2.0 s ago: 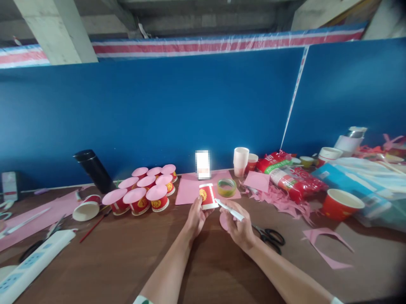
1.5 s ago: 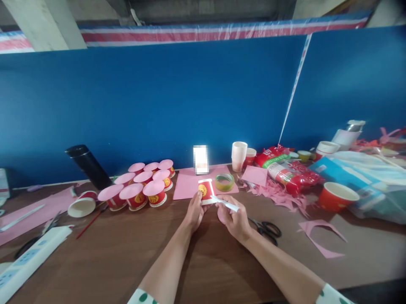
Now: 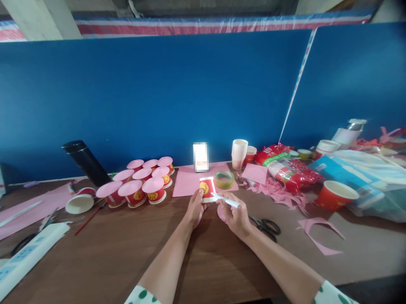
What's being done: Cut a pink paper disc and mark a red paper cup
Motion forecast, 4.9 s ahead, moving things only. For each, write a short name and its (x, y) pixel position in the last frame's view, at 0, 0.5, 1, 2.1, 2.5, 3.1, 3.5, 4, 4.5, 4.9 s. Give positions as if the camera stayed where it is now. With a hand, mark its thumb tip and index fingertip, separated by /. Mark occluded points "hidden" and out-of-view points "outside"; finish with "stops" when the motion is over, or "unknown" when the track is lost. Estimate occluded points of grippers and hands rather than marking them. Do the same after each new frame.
right hand: (222, 201)/(217, 199) (222, 201)/(217, 198) (222, 201)/(217, 200) (222, 202)/(219, 204) (222, 202)/(219, 205) (222, 202)/(217, 199) (225, 200)/(221, 189) (223, 202)/(217, 192) (220, 203)/(215, 198) (220, 203)/(214, 197)

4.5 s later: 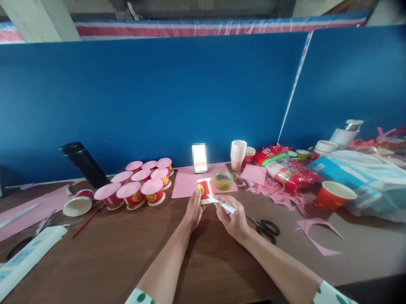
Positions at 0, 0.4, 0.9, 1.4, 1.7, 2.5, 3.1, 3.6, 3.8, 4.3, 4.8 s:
right hand: (219, 204)/(214, 199) (219, 204)/(213, 199) (219, 204)/(213, 199) (219, 204)/(213, 199) (219, 203)/(213, 199) (221, 201)/(217, 198) (222, 200)/(218, 199) stops

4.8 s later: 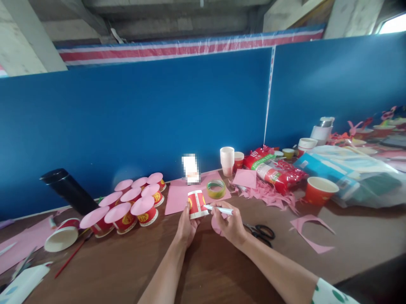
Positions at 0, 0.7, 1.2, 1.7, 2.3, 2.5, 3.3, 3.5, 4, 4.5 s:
right hand: (215, 208)/(212, 211) (215, 209)/(212, 209) (215, 208)/(212, 210) (215, 207)/(213, 212) (216, 208)/(214, 216) (219, 207)/(214, 209) (215, 209)/(210, 198) (215, 209)/(210, 198) (214, 214)/(208, 201) (214, 215)/(207, 202)

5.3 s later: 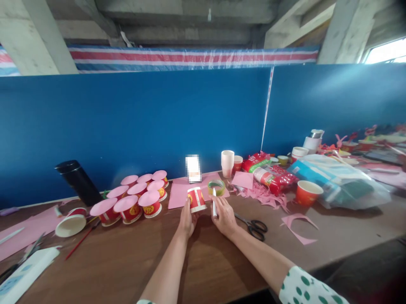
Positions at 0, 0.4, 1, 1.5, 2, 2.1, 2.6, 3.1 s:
white marker pen: (214, 203) (214, 203) (214, 203) (215, 203) (215, 204) (216, 203) (218, 206) (214, 215)
right hand: (214, 208)/(208, 196) (214, 208)/(208, 196) (214, 208)/(209, 196) (214, 206)/(208, 196) (214, 205)/(208, 195) (214, 204)/(209, 195) (216, 206)/(209, 198) (210, 214)/(205, 209)

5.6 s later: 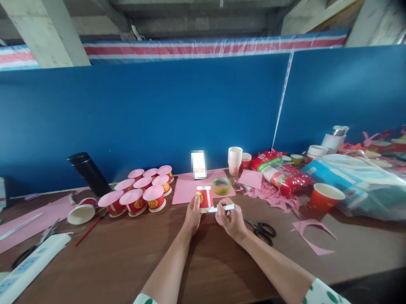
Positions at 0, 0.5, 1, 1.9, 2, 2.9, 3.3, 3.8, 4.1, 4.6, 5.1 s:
white marker pen: (222, 208) (224, 206) (224, 206) (225, 205) (225, 204) (227, 204) (226, 204) (229, 203) (222, 211) (220, 209) (224, 205)
right hand: (219, 206)/(220, 212) (221, 204)/(221, 211) (221, 203)/(222, 211) (223, 201)/(224, 208) (224, 201)/(224, 208) (225, 200)/(224, 207) (224, 201)/(224, 207) (228, 198)/(226, 206) (218, 210)/(214, 206) (218, 207)/(215, 205) (221, 202)/(218, 202)

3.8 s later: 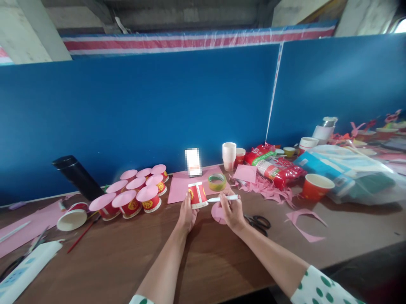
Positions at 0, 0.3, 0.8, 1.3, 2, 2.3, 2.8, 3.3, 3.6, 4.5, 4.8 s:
white marker pen: (224, 198) (217, 207) (215, 205) (218, 201) (221, 199) (221, 198) (219, 201) (219, 201) (219, 201) (218, 204) (217, 205)
right hand: (222, 194)/(220, 202) (213, 206)/(208, 203) (213, 204)/(210, 202) (216, 198)/(213, 199) (219, 196)/(215, 199) (219, 195)/(216, 199) (217, 198)/(214, 199) (216, 200)/(214, 195) (216, 200)/(213, 195) (216, 202)/(209, 198) (213, 203)/(208, 200)

